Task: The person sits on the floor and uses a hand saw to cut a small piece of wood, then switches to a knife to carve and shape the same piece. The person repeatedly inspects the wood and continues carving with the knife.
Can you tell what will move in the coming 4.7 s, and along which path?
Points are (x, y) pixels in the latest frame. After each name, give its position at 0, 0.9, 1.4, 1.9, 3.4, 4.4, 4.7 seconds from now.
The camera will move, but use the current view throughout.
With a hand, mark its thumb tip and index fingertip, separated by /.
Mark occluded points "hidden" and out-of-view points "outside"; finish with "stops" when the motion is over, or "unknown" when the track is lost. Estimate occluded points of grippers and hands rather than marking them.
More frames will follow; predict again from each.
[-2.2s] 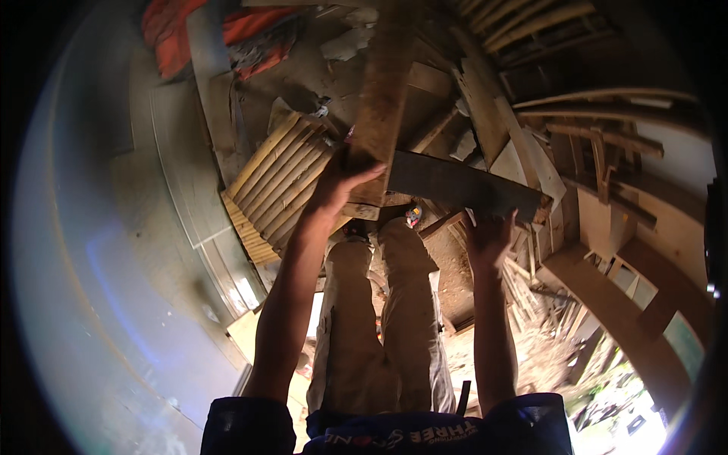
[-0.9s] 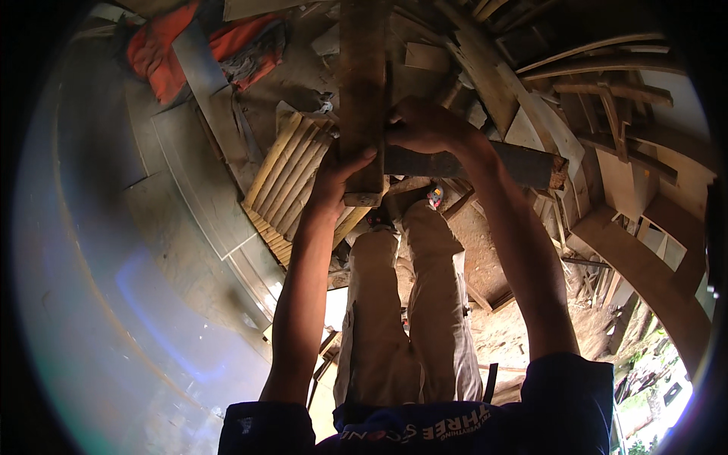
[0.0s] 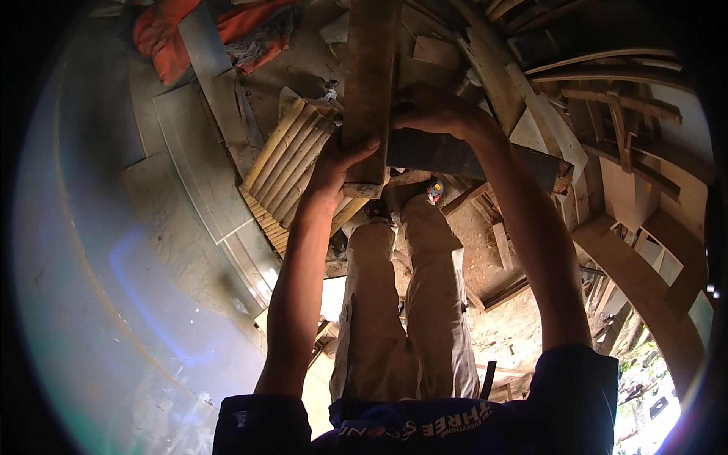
wooden frame with wide rails: (370, 91) (371, 98) (368, 106) (358, 109) (348, 110) stops
left hand: (375, 142)/(368, 124) (378, 147)/(369, 128) (378, 150)/(366, 134) (375, 153)/(361, 135) (364, 156)/(349, 137) stops
right hand: (388, 124)/(383, 114) (393, 131)/(391, 114) (395, 132)/(385, 122) (390, 134)/(383, 128) (391, 129)/(378, 113) (394, 110)/(390, 116) (417, 159)/(418, 138)

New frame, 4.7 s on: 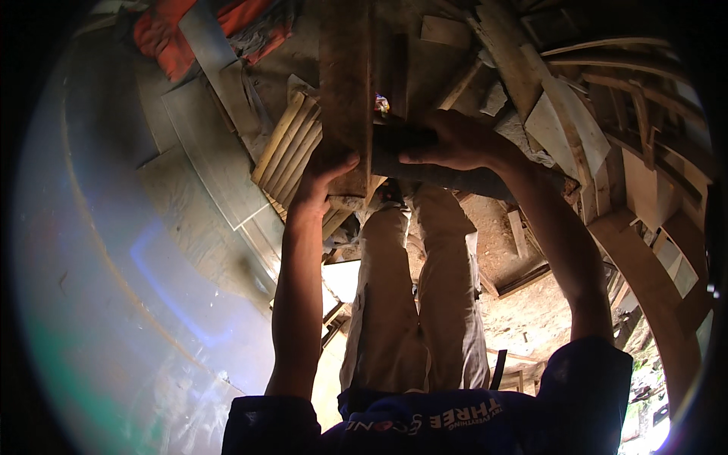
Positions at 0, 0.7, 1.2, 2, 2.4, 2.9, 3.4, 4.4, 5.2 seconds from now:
short dark wooden plank: (464, 171) (481, 218) (481, 229) (452, 282) (457, 299) (460, 324) (453, 326) (454, 254) (459, 240)
wooden frame with wide rails: (346, 97) (324, 73) (321, 59) (346, 40) stops
hand saw with orange handle: hidden hidden hidden (439, 293) (439, 293) (439, 293) (439, 293) (444, 291) (451, 302)
left hand: (354, 158)/(345, 135) (351, 149)/(339, 124) (358, 143)/(333, 114) (318, 216)/(293, 178) (457, 270)/(460, 257) (494, 312)/(480, 308) (452, 339)/(472, 311) (450, 265)/(467, 252) (456, 254)/(478, 246)
right hand: (405, 163)/(411, 136) (465, 225)/(464, 182) (471, 244)/(471, 195) (448, 283)/(466, 238) (483, 298)/(487, 277) (479, 335)/(474, 323) (468, 338)/(462, 325) (422, 286)/(431, 290) (432, 300)/(432, 301)

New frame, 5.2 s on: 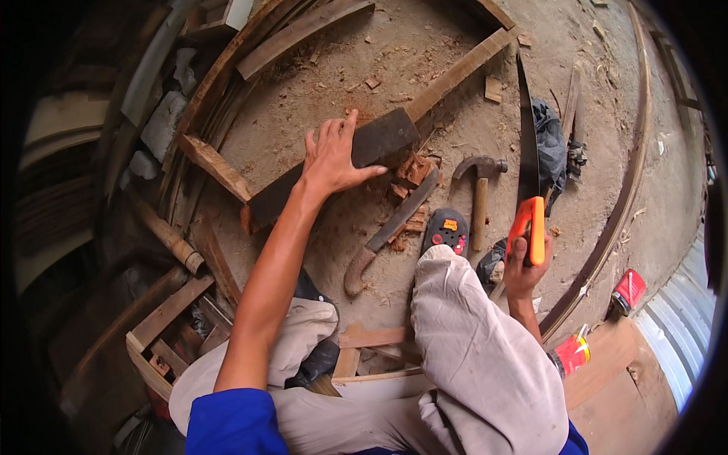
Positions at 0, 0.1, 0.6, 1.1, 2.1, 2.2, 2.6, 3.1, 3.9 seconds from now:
hand saw with orange handle: (529, 176) (504, 170) (408, 183) (405, 187) (408, 189) (409, 189) (409, 192) (418, 202) (408, 181)
left hand: (376, 168)/(352, 114) (382, 159)/(350, 112) (378, 152)/(355, 123) (375, 152)/(356, 122) (371, 154)/(356, 123) (371, 154)/(355, 123) (370, 155)/(353, 123) (374, 154)/(355, 123) (378, 158)/(359, 125)
right hand: (512, 238)/(519, 234) (488, 233)/(493, 231) (417, 246)/(425, 241) (414, 252)/(422, 249) (422, 252)/(427, 253) (422, 251)/(427, 253) (421, 253)/(427, 252) (432, 262)/(433, 259) (430, 257)/(430, 256)

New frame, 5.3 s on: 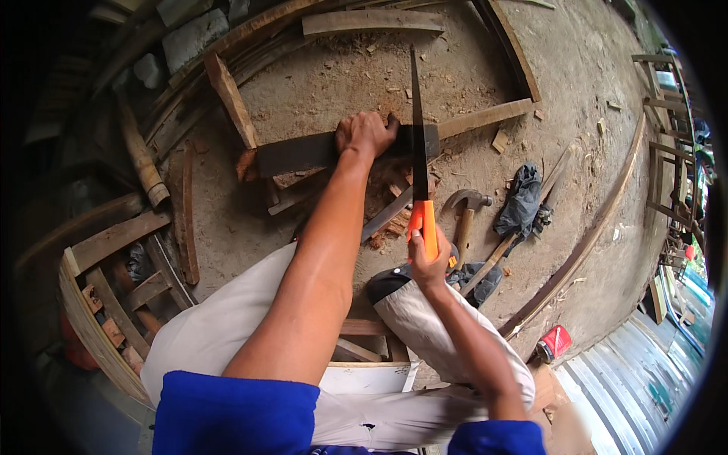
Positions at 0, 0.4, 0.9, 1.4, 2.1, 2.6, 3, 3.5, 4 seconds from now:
hand saw with orange handle: (420, 171) (418, 185) (419, 223) (420, 219) (426, 218) (433, 239) (431, 236) (430, 224) (426, 153)
left hand: (395, 119)/(372, 128) (390, 119)/(368, 130) (390, 121)/(370, 132) (391, 120)/(370, 129) (391, 118)/(368, 128) (392, 119)/(368, 130) (393, 119)/(367, 133) (391, 120)/(367, 130) (395, 125)/(377, 111)
right hand: (412, 231)/(413, 231) (417, 246)/(420, 247) (417, 290)/(419, 289) (419, 287)/(420, 287) (427, 291)/(430, 292) (434, 299)/(435, 294) (432, 292)/(431, 288) (432, 289)/(433, 284) (429, 209)/(428, 212)

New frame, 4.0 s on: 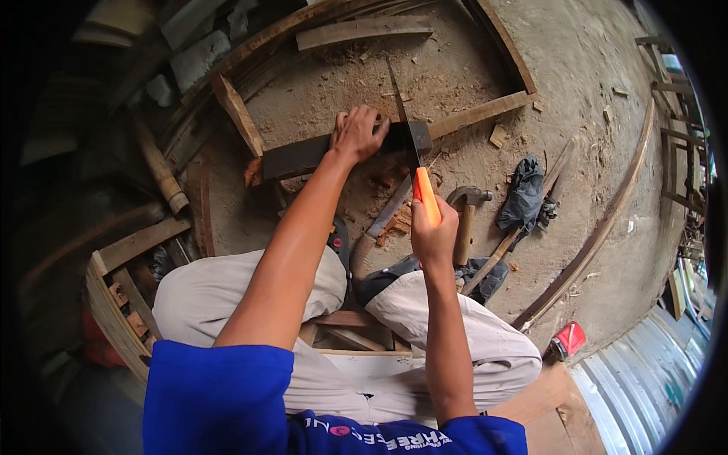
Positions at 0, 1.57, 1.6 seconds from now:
left hand: (389, 128)/(373, 117) (389, 168)/(369, 129) (389, 167)/(369, 128)
right hand: (418, 206)/(419, 210) (423, 227)/(425, 233) (421, 221)/(423, 228)

